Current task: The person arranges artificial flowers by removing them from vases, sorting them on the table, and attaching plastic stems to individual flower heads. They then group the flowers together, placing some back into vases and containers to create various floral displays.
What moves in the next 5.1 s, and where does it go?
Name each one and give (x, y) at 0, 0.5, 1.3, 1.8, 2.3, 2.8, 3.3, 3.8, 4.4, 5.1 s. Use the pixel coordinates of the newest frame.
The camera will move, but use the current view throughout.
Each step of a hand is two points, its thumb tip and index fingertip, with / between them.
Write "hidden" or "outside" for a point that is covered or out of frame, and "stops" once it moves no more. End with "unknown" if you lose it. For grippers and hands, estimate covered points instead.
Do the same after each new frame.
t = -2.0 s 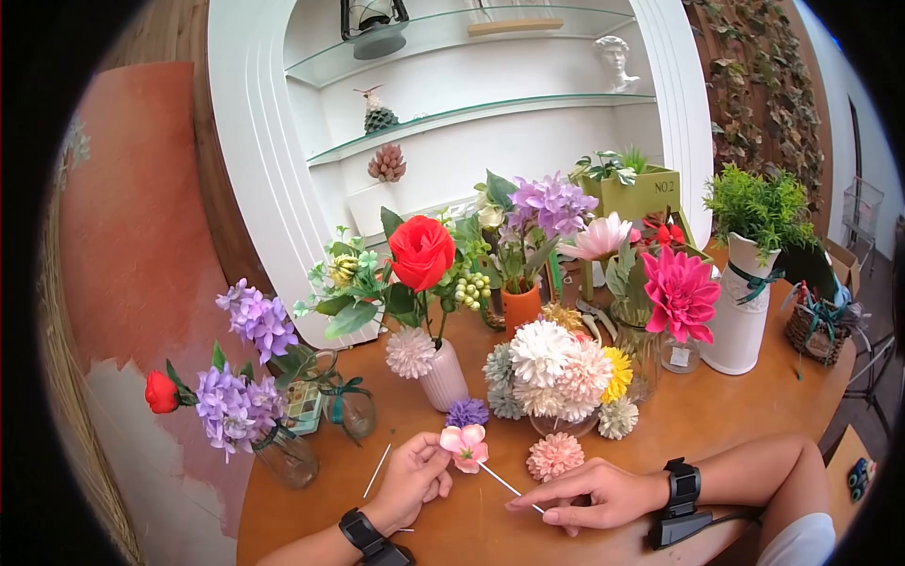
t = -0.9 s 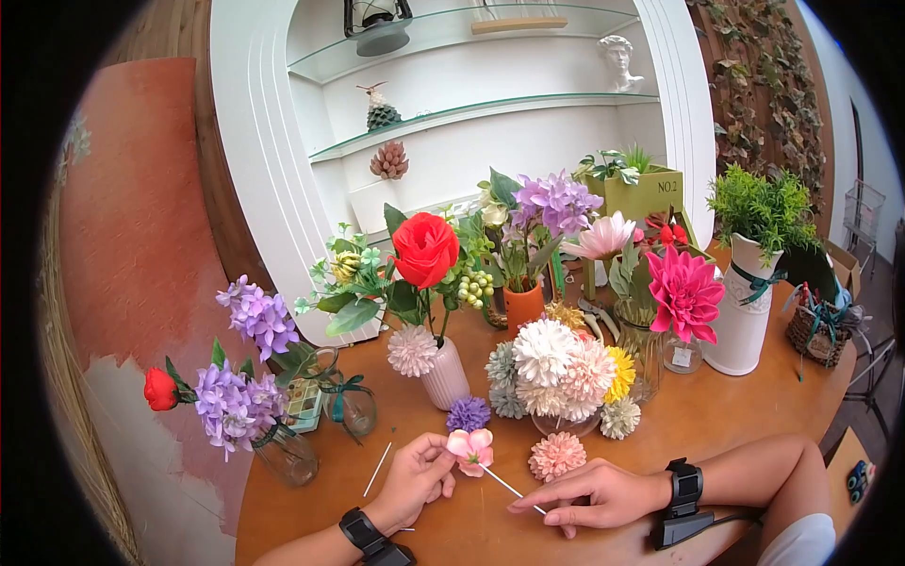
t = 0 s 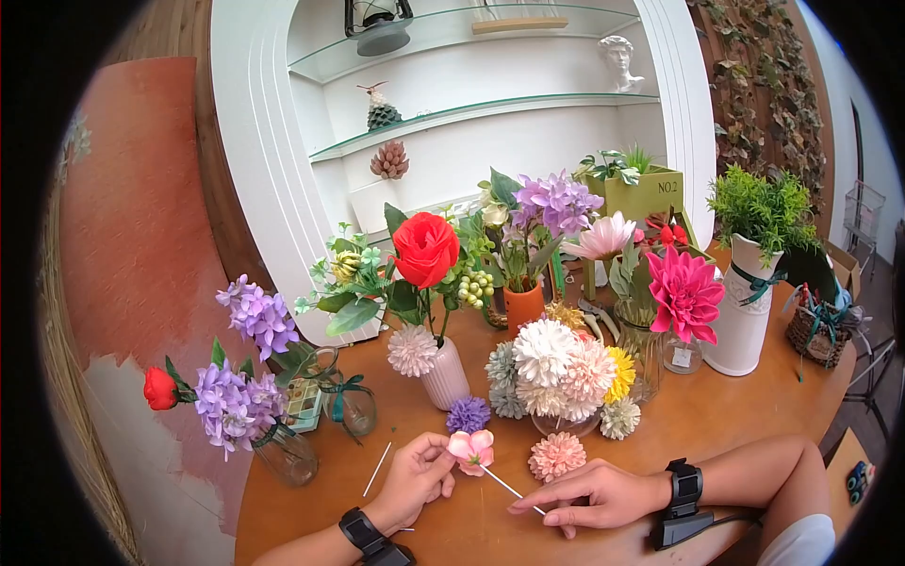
pink rose on white stem: (472, 450) (474, 452) (479, 456) (482, 459) (496, 481) (490, 500) (470, 488) (462, 465) (447, 452) (365, 394)
left hand: (452, 451)/(459, 448) (454, 453)/(458, 448) (459, 460)/(464, 453) (463, 466)/(470, 459) (473, 478)/(478, 466) (487, 522)/(499, 473) (481, 512)/(486, 478) (469, 485)/(477, 446) (456, 469)/(461, 433) (378, 397)/(366, 361)
right hand: (550, 520)/(516, 505) (551, 519)/(516, 507) (549, 522)/(515, 506) (549, 521)/(517, 510) (547, 513)/(517, 505) (548, 519)/(518, 515) (547, 514)/(518, 514) (546, 514)/(517, 507) (545, 502)/(524, 479) (542, 503)/(526, 492)

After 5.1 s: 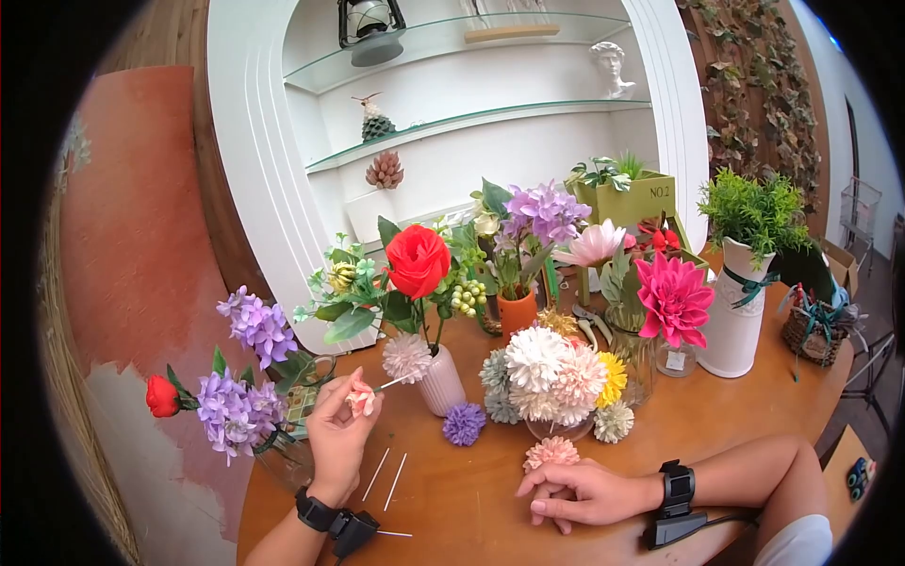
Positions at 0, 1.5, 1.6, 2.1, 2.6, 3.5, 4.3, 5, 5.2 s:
pink rose on white stem: (362, 400) (404, 367) (410, 368) (423, 375) stops
purple pompom flower head: (464, 423) (464, 423) (464, 423) (464, 423) (466, 425) (411, 486) (460, 527) (461, 473) (460, 474)
white plastic stem: (376, 474) (376, 474) (376, 474) hidden hidden (449, 482) (468, 472) hidden hidden
white plastic stem: (394, 481) (394, 481) (394, 481) (394, 481) (424, 488) (467, 496) (504, 499) (541, 499) (541, 499)
white plastic stem: (390, 533) (390, 533) (390, 533) (390, 533) (390, 533) (390, 533) (510, 541) (541, 546) (517, 539)
left hand: (375, 404)/(363, 369) (389, 385)/(388, 363) (396, 385)/(396, 365) (405, 398)/(403, 375) (462, 465)/(466, 435) (411, 490)/(409, 479) (474, 537)/(474, 527) (465, 480)/(462, 446) (473, 491)/(460, 443)
right hand: (536, 506)/(520, 495) (536, 510)/(525, 510) (536, 511)/(527, 512) (536, 512)/(533, 518) (536, 513)/(532, 518) (536, 516)/(535, 521) (537, 522)/(531, 521) (538, 506)/(543, 505) (538, 517)/(545, 511)

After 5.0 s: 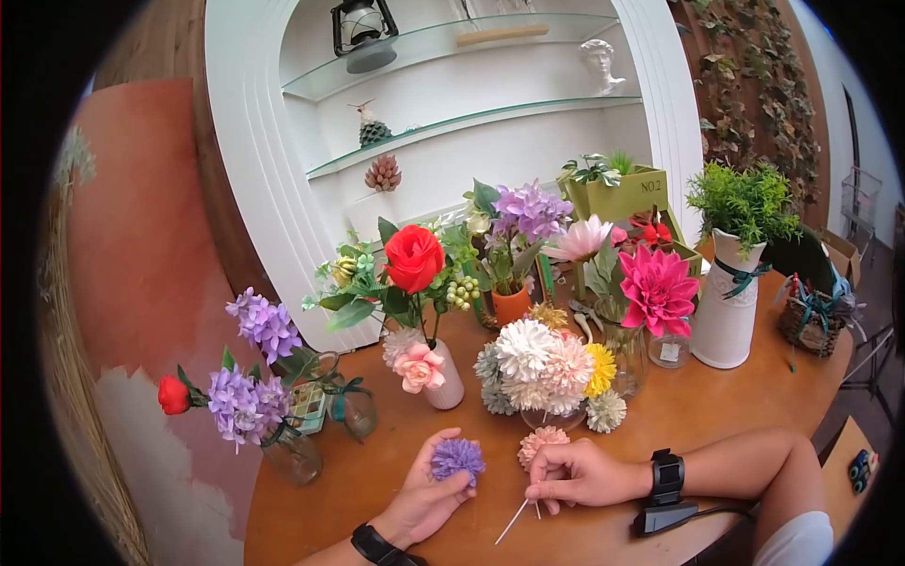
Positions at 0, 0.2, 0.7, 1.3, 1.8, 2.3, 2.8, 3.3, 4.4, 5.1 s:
purple pompom flower head: (457, 461) (455, 461) (454, 464) (463, 459) (452, 456) (456, 458) (456, 458) (457, 458) (473, 455) (476, 456)
white plastic stem: (513, 519) (497, 514) (502, 529) (480, 502) (496, 490) (492, 490) (493, 490) (493, 490) (499, 483) (500, 483)
left hand: (460, 467)/(458, 435) (468, 478)/(456, 433) (437, 454)/(456, 426) (460, 464)/(460, 432) (453, 457)/(453, 438) (457, 460)/(454, 442) (458, 460)/(455, 443) (460, 463)/(454, 444) stops
right hand: (529, 492)/(535, 492) (530, 503)/(536, 498) (535, 495)/(527, 503) (540, 510)/(514, 509) (538, 524)/(515, 518) (539, 524)/(513, 518) (538, 522)/(513, 517) (538, 521)/(512, 516) (534, 515)/(514, 509) (534, 514)/(516, 509)

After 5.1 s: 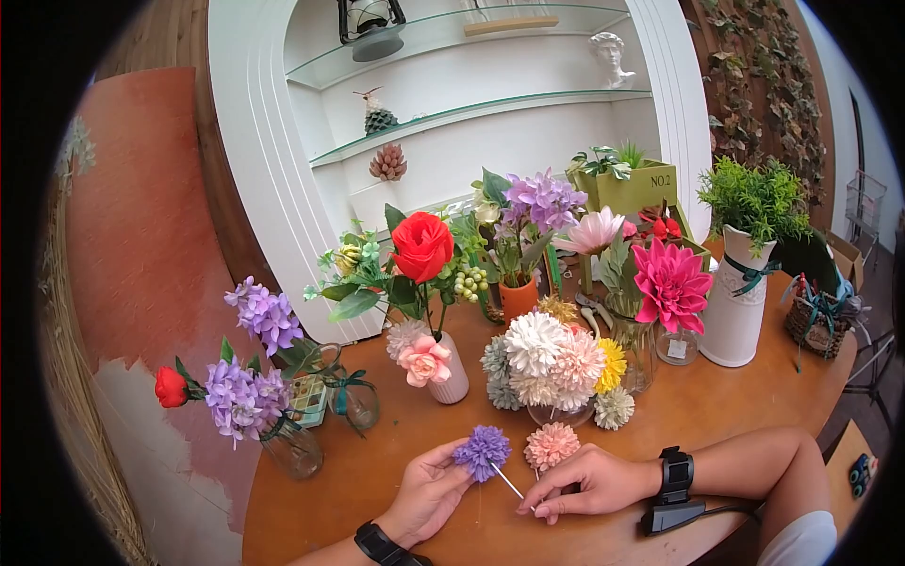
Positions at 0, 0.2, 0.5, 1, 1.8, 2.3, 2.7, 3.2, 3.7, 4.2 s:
purple pompom flower head: (482, 453) (482, 453) (483, 454) (487, 459) hidden hidden (487, 459) (419, 428) (313, 443) (305, 405)
white plastic stem: (509, 483) (509, 483) (510, 484) (513, 488) (514, 490) (514, 491) (513, 494) (468, 459) (362, 427) hidden

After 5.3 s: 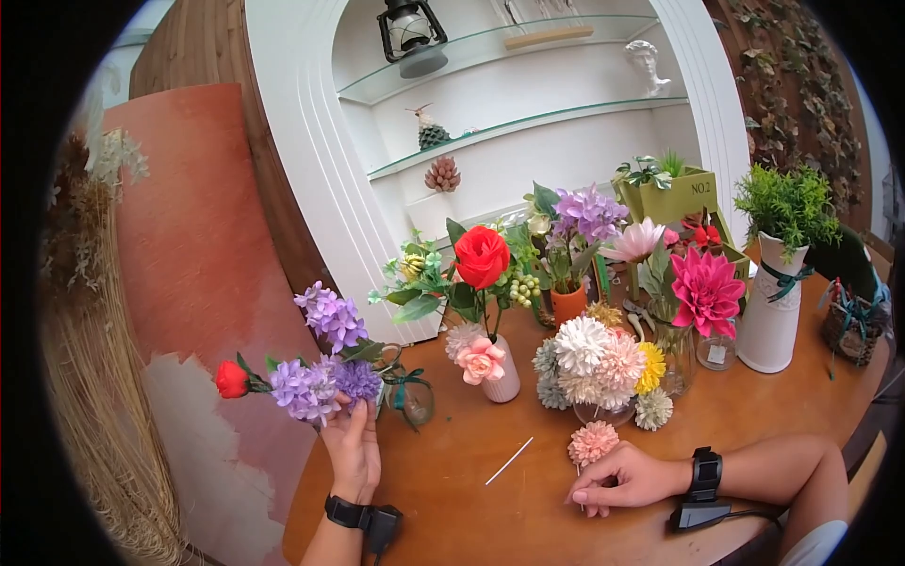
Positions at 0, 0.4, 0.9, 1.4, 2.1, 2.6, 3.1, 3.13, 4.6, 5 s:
purple pompom flower head: (356, 379) (374, 373) (379, 359) stops
peach pompom flower head: (594, 444) (594, 444) (594, 444) (594, 444) (594, 444) (594, 444) (594, 444) (594, 444) (533, 455) (523, 465)
white plastic stem: (509, 461) (509, 461) (509, 461) (509, 461) (524, 469) (538, 490) (550, 499) (550, 499) (540, 485) (540, 485)
white plastic stem: (578, 471) (578, 471) (578, 471) (578, 471) (578, 471) (578, 471) (578, 471) (578, 471) (569, 452) (558, 474)
left hand: (360, 403)/(344, 397) (379, 404)/(369, 389) (395, 404)/(373, 368) (403, 408)/(379, 372) (497, 488)/(486, 477) (504, 492)/(501, 487) (517, 494)/(519, 494) (516, 492)/(518, 493) (515, 487)/(515, 447) (518, 501)/(521, 453)
right hand: (580, 499)/(572, 504) (579, 501)/(571, 507) (579, 503)/(571, 508) (579, 502)/(570, 509) (577, 503)/(569, 508) (579, 495)/(554, 475) (584, 507)/(553, 503) (585, 508)/(553, 503) (576, 476)/(570, 475) (578, 487)/(567, 489)

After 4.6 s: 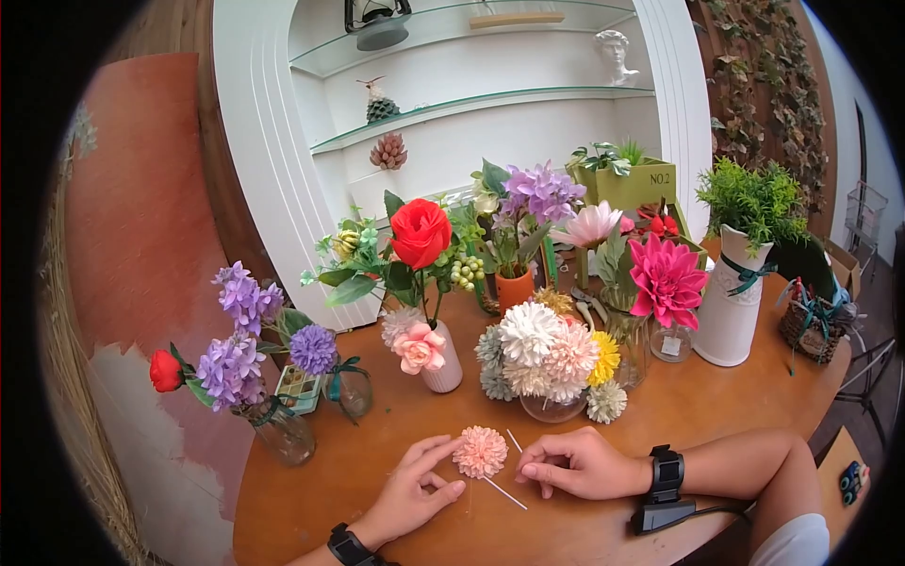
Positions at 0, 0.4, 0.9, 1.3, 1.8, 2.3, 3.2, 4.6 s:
peach pompom flower head: (479, 451) (470, 462) (437, 451) (433, 448) (441, 453) (444, 454) (446, 455) (450, 462)
white plastic stem: (519, 449) (508, 472) (489, 468) (488, 474) (489, 484) stops
left hand: (462, 485)/(459, 442) (467, 500)/(466, 448) (444, 466)/(446, 458) (434, 456)/(440, 457) (441, 466)/(448, 462) (443, 468)/(450, 462) (444, 473)/(449, 462) (445, 478)/(449, 463)
right hand: (528, 474)/(521, 472) (531, 487)/(519, 488) (533, 496)/(517, 498) (534, 506)/(512, 504) (535, 509)/(512, 510) (536, 510)/(512, 513) (535, 510)/(511, 512) (534, 517)/(514, 516)

